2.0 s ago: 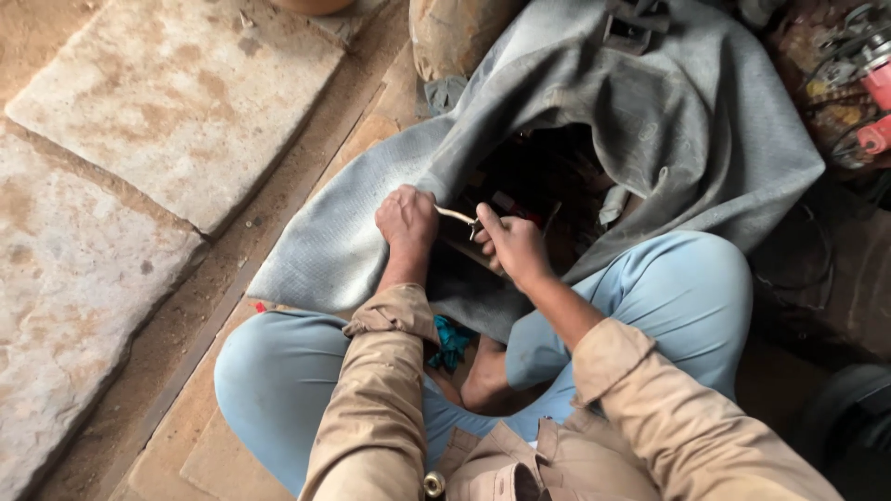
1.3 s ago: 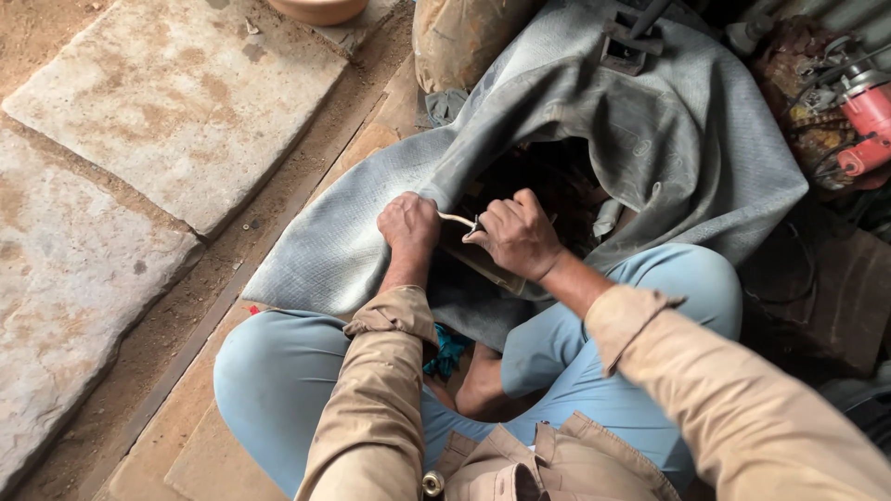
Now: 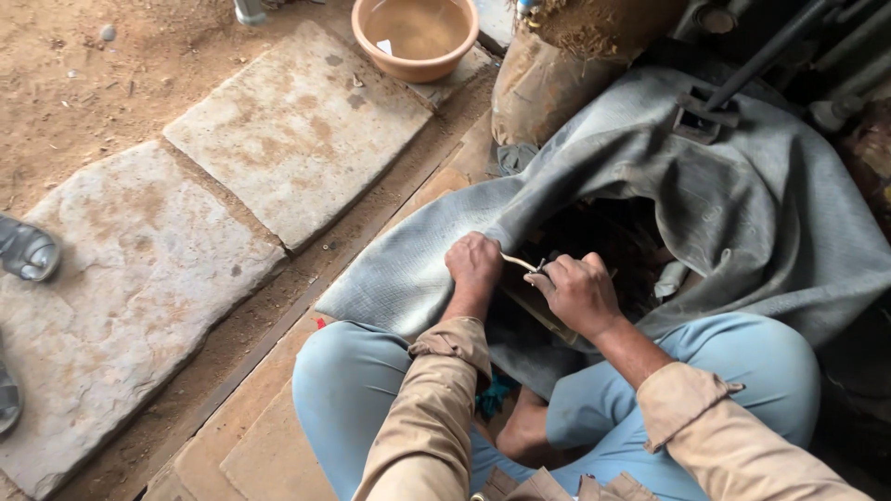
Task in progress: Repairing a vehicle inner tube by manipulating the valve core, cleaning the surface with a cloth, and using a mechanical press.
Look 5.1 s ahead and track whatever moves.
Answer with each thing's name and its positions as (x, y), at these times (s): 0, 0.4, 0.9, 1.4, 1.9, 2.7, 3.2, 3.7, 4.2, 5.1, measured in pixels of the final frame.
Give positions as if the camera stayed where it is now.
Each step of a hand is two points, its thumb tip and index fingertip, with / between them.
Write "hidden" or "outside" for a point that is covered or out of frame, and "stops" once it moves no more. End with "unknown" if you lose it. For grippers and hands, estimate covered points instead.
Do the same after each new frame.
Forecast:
small metal valve core tool: (539, 270) (541, 277) (538, 269) (532, 269) (540, 265) (528, 264) (530, 271) (531, 268) (525, 266) (538, 288)
right hand: (526, 279)/(551, 279) (541, 263)/(539, 289) (530, 285)/(549, 256) (529, 282)/(535, 251) (529, 260)/(517, 275) (524, 277)/(534, 248) (516, 282)/(536, 276) (516, 270)/(532, 280) (511, 296)/(543, 251) (540, 278)/(528, 296)

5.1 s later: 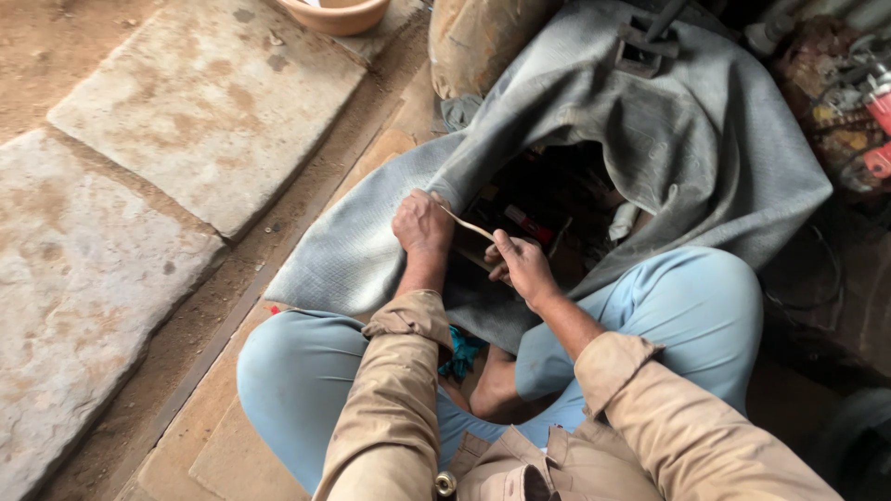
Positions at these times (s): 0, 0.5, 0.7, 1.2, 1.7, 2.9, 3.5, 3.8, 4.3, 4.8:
small metal valve core tool: (498, 244) (497, 243) (499, 247) (485, 235) (490, 231) (491, 235) (502, 226) (501, 230) (484, 230) (481, 233)
left hand: (436, 194)/(422, 206) (434, 200)/(426, 208) (434, 201)/(425, 206) (427, 193)/(418, 202) (434, 197)/(426, 207) (437, 200)/(430, 212) (439, 198)/(431, 208) (439, 199)/(429, 207) (437, 212)/(437, 215) (444, 203)/(436, 214)
right hand: (499, 234)/(490, 253) (503, 224)/(494, 253) (508, 224)/(495, 255) (492, 236)/(503, 240) (479, 248)/(499, 222) (490, 237)/(507, 232) (484, 224)/(508, 239) (482, 226)/(498, 247) (483, 246)/(485, 214) (470, 245)/(492, 231)

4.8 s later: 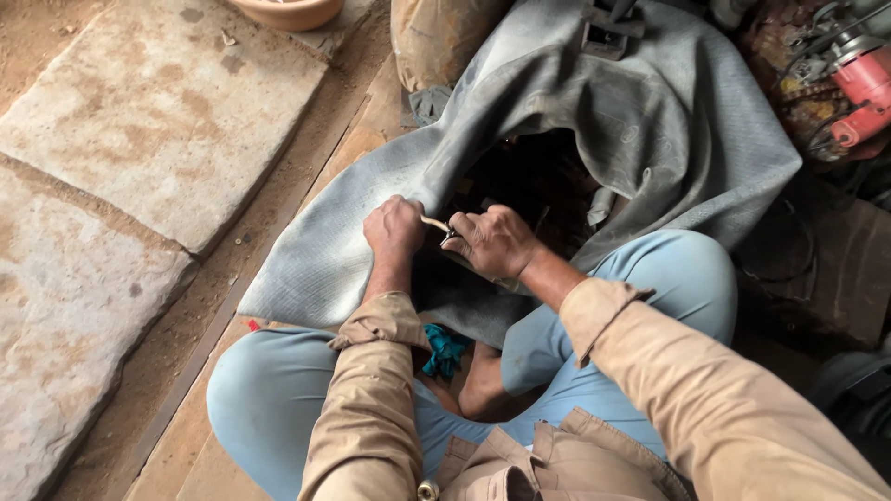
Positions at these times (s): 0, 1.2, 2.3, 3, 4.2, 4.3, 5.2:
right hand: (440, 245)/(461, 229) (453, 233)/(448, 247) (434, 240)/(437, 251) (433, 233)/(429, 256) (470, 210)/(427, 260) (461, 208)/(426, 253) (463, 221)/(429, 251)

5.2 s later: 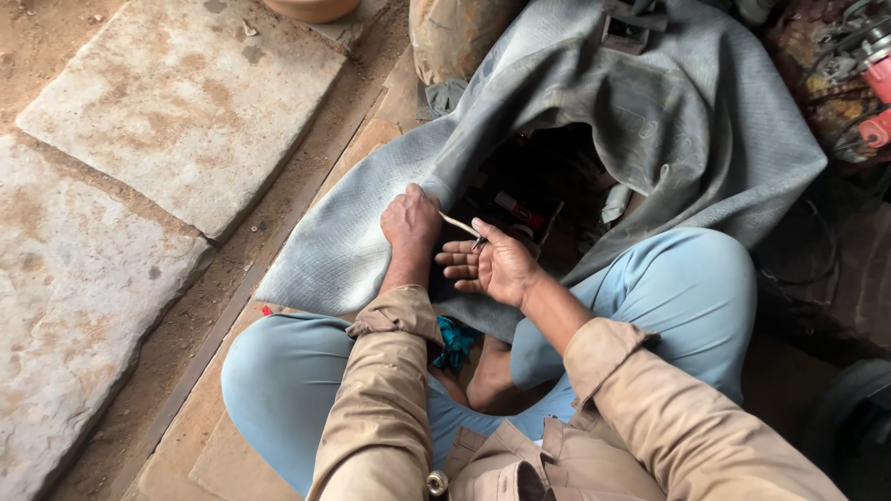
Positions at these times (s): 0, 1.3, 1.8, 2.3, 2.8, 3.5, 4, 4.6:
right hand: (481, 218)/(446, 248) (502, 215)/(479, 248) (487, 219)/(439, 255) (487, 224)/(440, 255) (477, 249)/(481, 231) (483, 218)/(459, 243) (463, 248)/(464, 245) (466, 245)/(474, 243)

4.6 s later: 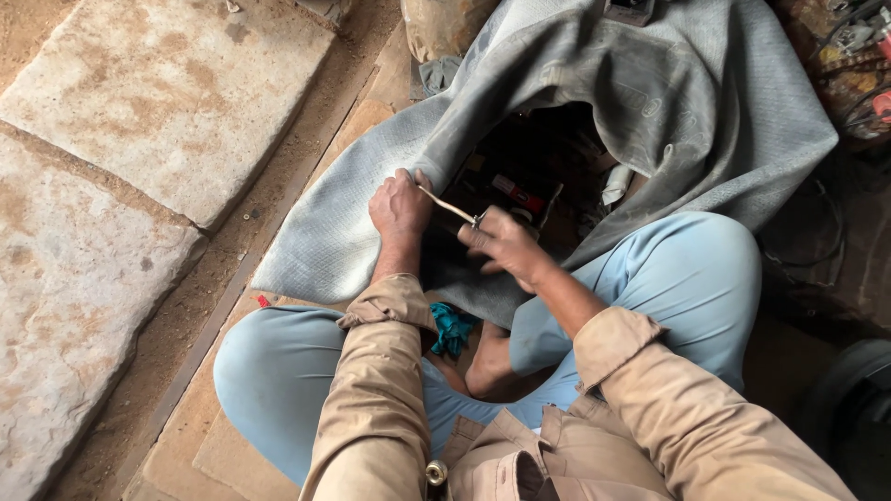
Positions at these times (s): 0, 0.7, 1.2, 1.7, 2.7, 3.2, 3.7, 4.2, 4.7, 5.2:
right hand: (462, 231)/(471, 229) (464, 231)/(463, 219) (498, 202)/(447, 248) (458, 234)/(480, 202) (497, 204)/(446, 262) (455, 231)/(463, 217) (480, 203)/(446, 240) (493, 207)/(460, 253) (472, 232)/(471, 211) (482, 207)/(445, 242)

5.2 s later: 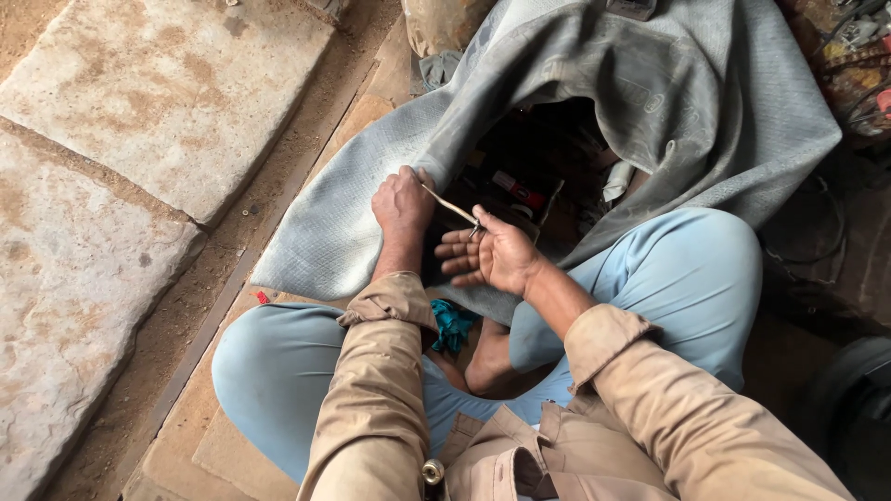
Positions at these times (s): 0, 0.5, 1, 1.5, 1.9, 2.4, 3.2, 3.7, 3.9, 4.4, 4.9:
small metal valve core tool: (477, 227) (478, 223) (475, 227) (481, 219) (476, 224) (471, 226) (476, 223) (507, 181) (503, 204) (494, 254) (447, 191)
left hand: (422, 170)/(410, 183) (422, 170)/(409, 183) (421, 171)/(409, 184) (422, 170)/(409, 184) (422, 171)/(408, 183) (420, 172)/(408, 187) (417, 171)/(407, 187) (441, 176)/(403, 185) (441, 178)/(404, 186) (441, 177)/(405, 188) (422, 168)/(421, 192)
right hand: (481, 205)/(444, 240) (493, 202)/(465, 237) (463, 231)/(472, 206) (467, 218)/(452, 225) (488, 211)/(475, 212) (473, 224)/(467, 202) (473, 223)/(471, 210) (504, 186)/(495, 180) (525, 168)/(517, 174) (507, 250)/(504, 244) (454, 186)/(451, 195)

